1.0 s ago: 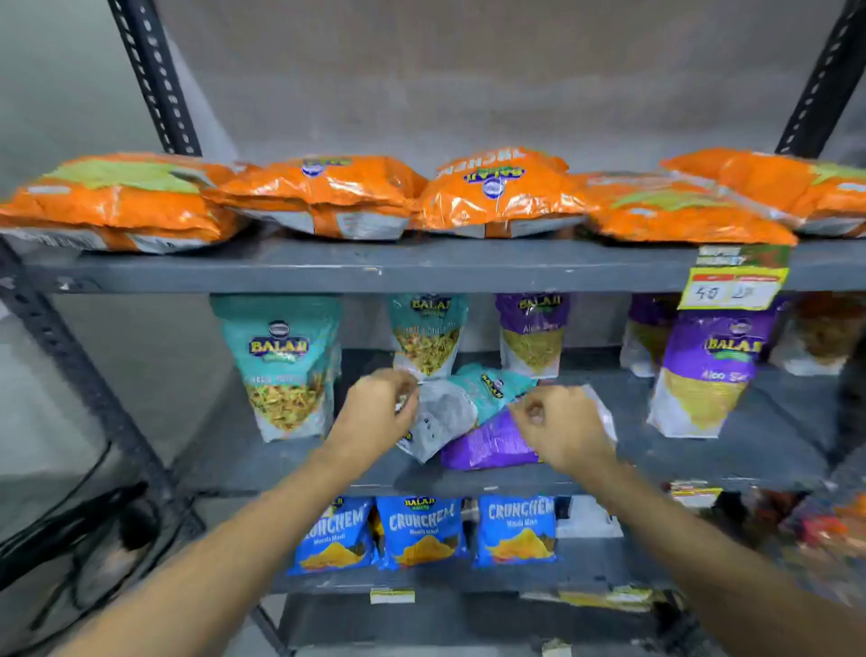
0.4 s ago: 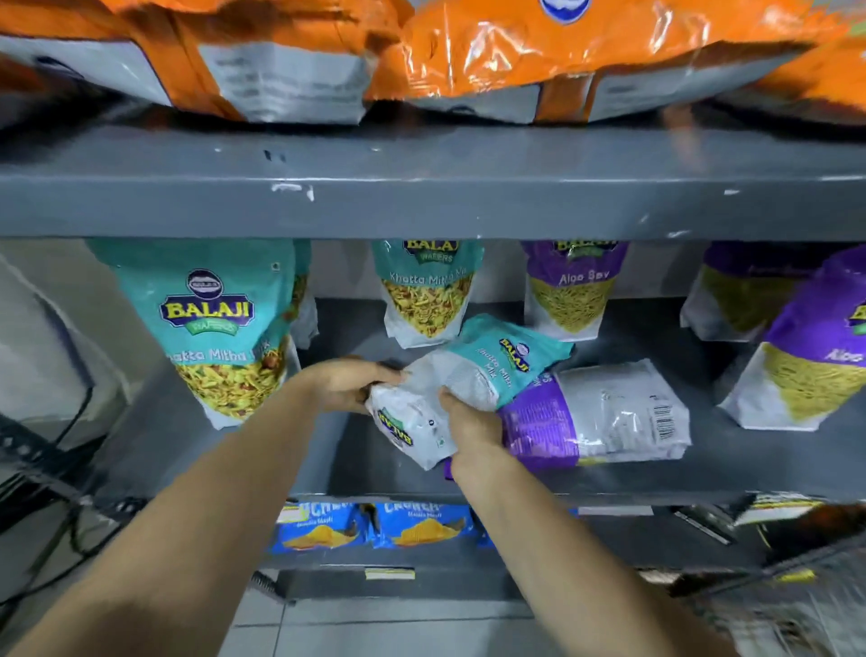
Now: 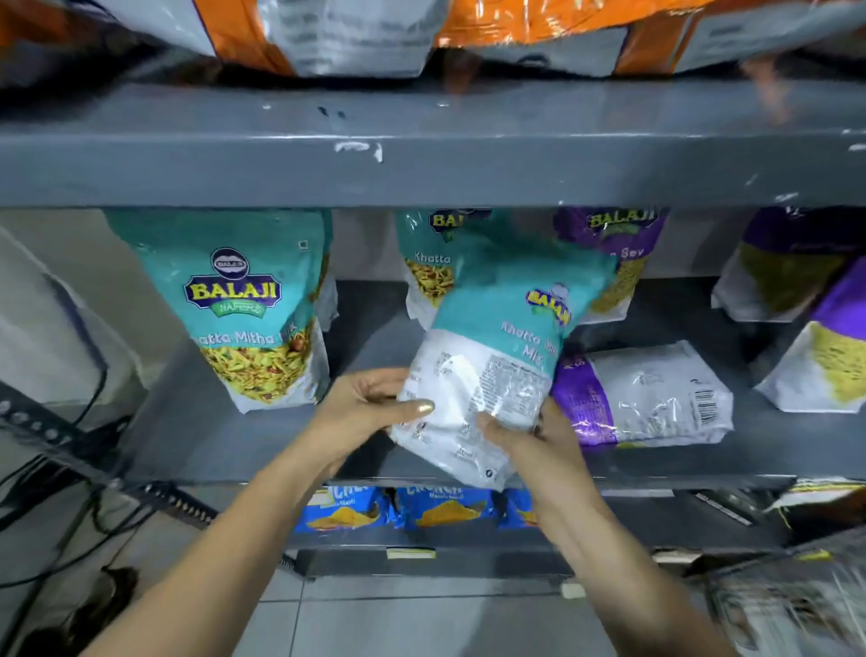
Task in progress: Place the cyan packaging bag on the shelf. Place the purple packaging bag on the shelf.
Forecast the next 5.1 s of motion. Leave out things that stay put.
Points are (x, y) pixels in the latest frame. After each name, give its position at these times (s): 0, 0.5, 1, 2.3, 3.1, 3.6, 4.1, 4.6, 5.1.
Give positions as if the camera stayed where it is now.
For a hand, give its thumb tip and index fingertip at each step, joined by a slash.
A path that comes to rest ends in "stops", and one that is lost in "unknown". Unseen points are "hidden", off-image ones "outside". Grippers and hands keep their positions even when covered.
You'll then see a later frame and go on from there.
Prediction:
cyan Balaji snack bag: (498, 352) (442, 311) (452, 312) (428, 307) stops
purple Balaji Aloo Sev bag: (625, 397) (625, 397) (625, 397) (601, 404) (662, 307) (632, 304) (628, 316) (653, 305) (657, 305)
left hand: (426, 416)/(428, 385) (411, 398)/(387, 362) (452, 441)/(418, 364) (598, 389)/(585, 453) (663, 380)/(626, 371) (587, 356)/(551, 369) (654, 427)/(617, 367) (595, 393)/(592, 371) (642, 387)/(596, 334)
right hand: (476, 420)/(494, 389) (467, 393)/(457, 354) (453, 397)/(464, 342) (606, 373)/(611, 333) (699, 380)/(678, 343) (675, 386)/(648, 346) (642, 385)/(661, 344) (658, 389)/(647, 353) (681, 364)/(679, 324)

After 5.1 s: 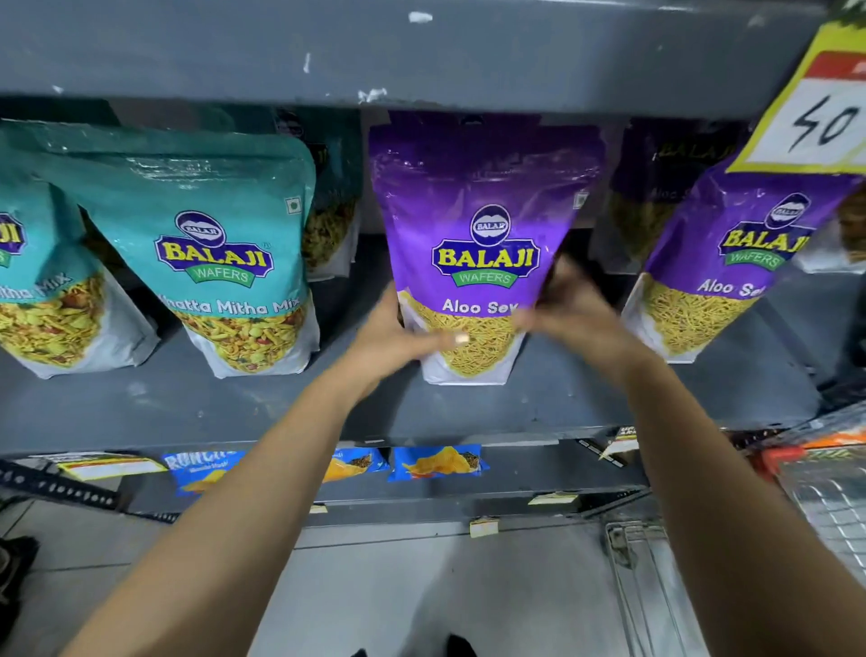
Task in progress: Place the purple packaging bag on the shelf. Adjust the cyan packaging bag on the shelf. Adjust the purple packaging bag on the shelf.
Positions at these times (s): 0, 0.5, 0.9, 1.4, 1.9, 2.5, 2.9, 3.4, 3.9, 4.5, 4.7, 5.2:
cyan Balaji snack bag: (210, 253) (210, 253) (210, 253) (238, 253) (270, 297) (263, 309) stops
purple Balaji Aloo Sev bag: (480, 253) (508, 286) (481, 301) stops
cyan Balaji snack bag: (43, 264) (43, 264) (43, 264) (43, 264) (43, 264) (43, 264) (47, 238) outside outside outside outside hidden
left hand: (465, 342)/(435, 286) (489, 401)/(446, 340) (436, 400)/(395, 345) (238, 358)/(214, 318) (252, 408)/(236, 373) (133, 390)/(100, 355) (48, 340)/(32, 313) outside outside (239, 440)/(241, 437) (461, 421)/(470, 417) (679, 337)/(633, 337)
right hand: (504, 317)/(514, 276) (516, 407)/(521, 350) (531, 395)/(575, 378) (274, 371)/(317, 307) (278, 414)/(322, 354) (282, 421)/(287, 422) (68, 361)/(161, 292) (29, 420)/(93, 377) (22, 436)/(93, 389) (358, 441)/(346, 449) (583, 414)/(581, 418) (688, 358)/(715, 320)

